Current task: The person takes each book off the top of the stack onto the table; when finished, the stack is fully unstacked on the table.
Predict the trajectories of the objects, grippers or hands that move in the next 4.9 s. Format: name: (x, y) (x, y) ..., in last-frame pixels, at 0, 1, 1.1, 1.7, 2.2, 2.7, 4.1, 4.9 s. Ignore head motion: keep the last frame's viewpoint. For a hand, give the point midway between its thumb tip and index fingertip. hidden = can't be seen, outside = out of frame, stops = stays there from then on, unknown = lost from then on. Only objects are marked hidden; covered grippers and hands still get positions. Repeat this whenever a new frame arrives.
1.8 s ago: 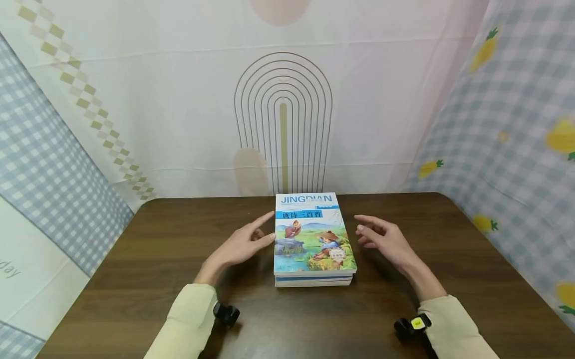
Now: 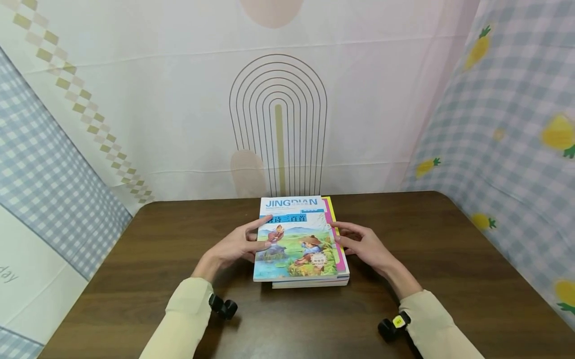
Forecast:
white and blue JINGDIAN poetry book: (294, 235) (285, 235) (284, 235) (275, 231) (262, 226) (251, 224) (219, 231) (196, 237)
left hand: (273, 229) (264, 229) (264, 228) (255, 224) (242, 220) (230, 217) (197, 224) (174, 231)

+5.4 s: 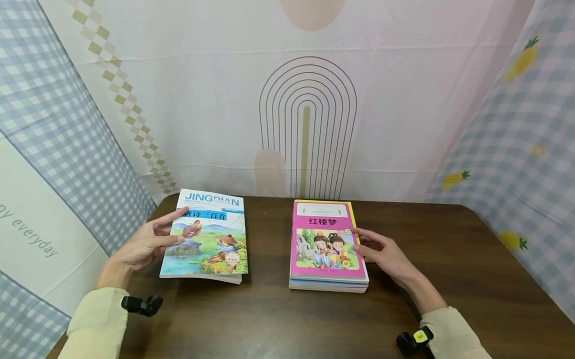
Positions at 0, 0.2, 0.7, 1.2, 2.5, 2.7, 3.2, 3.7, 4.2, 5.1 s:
white and blue JINGDIAN poetry book: (208, 232) (205, 235) (200, 241) (197, 242) (182, 240) (180, 240) (173, 240) stops
left hand: (190, 223) (188, 226) (185, 232) (181, 236) (166, 235) (164, 235) (156, 234) (154, 234) (163, 230) (282, 226)

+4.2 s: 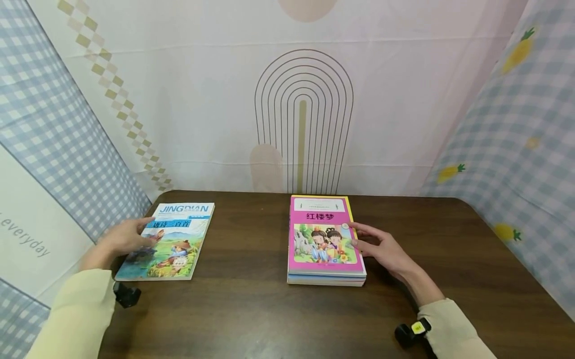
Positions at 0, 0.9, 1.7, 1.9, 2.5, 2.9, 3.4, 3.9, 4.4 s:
left hand: (158, 228) (279, 222) (305, 222) (306, 225) (305, 227) (303, 227) (303, 227) (301, 227) (297, 232)

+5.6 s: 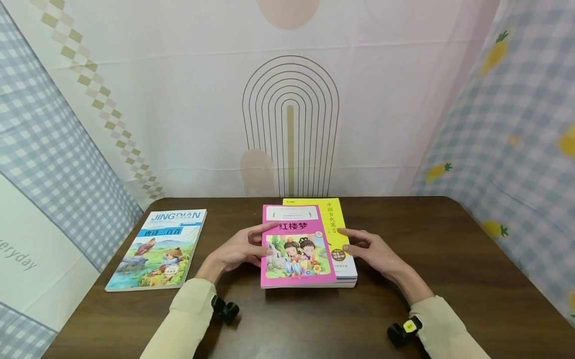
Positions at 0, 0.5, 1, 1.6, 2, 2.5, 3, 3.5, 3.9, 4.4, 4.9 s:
pink illustrated book: (296, 243) (290, 240) (287, 236) (275, 228) (258, 221) (241, 221) (240, 237) (238, 248) stops
left hand: (278, 236) (272, 233) (268, 228) (254, 219) (240, 213) (223, 213) (225, 226) (224, 235) (226, 240) stops

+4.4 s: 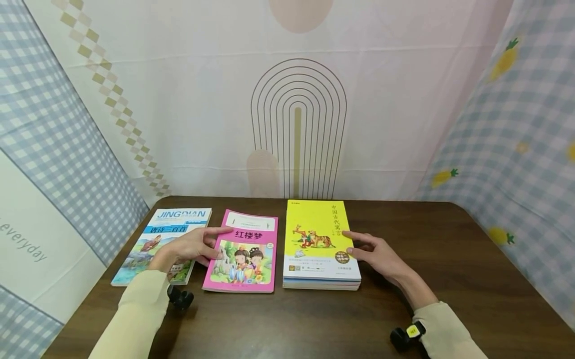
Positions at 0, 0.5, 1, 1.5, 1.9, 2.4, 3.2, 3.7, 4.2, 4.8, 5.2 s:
yellow book with tiger picture: (319, 237) (319, 237) (319, 237) (319, 237) (319, 237) (319, 237) (327, 245) (335, 249) (333, 248) (335, 249) (338, 246)
left hand: (231, 241) (229, 241) (229, 243) (228, 239) (253, 234) (285, 238) (297, 243) (299, 246) stops
right hand: (347, 241) (347, 241) (347, 241) (347, 241) (347, 241) (346, 236) (352, 243) (361, 244) (361, 244) (362, 244) (367, 241)

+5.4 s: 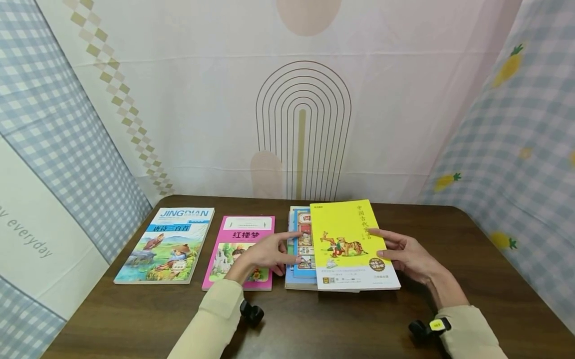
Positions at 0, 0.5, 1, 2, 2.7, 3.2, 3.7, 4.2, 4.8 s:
yellow book with tiger picture: (350, 242) (372, 231) (397, 230) (392, 252) (391, 253) (390, 253) (388, 253) stops
right hand: (373, 241) (396, 229) (422, 228) (413, 249) (413, 253) (413, 253) (412, 253) (409, 239) (366, 232)

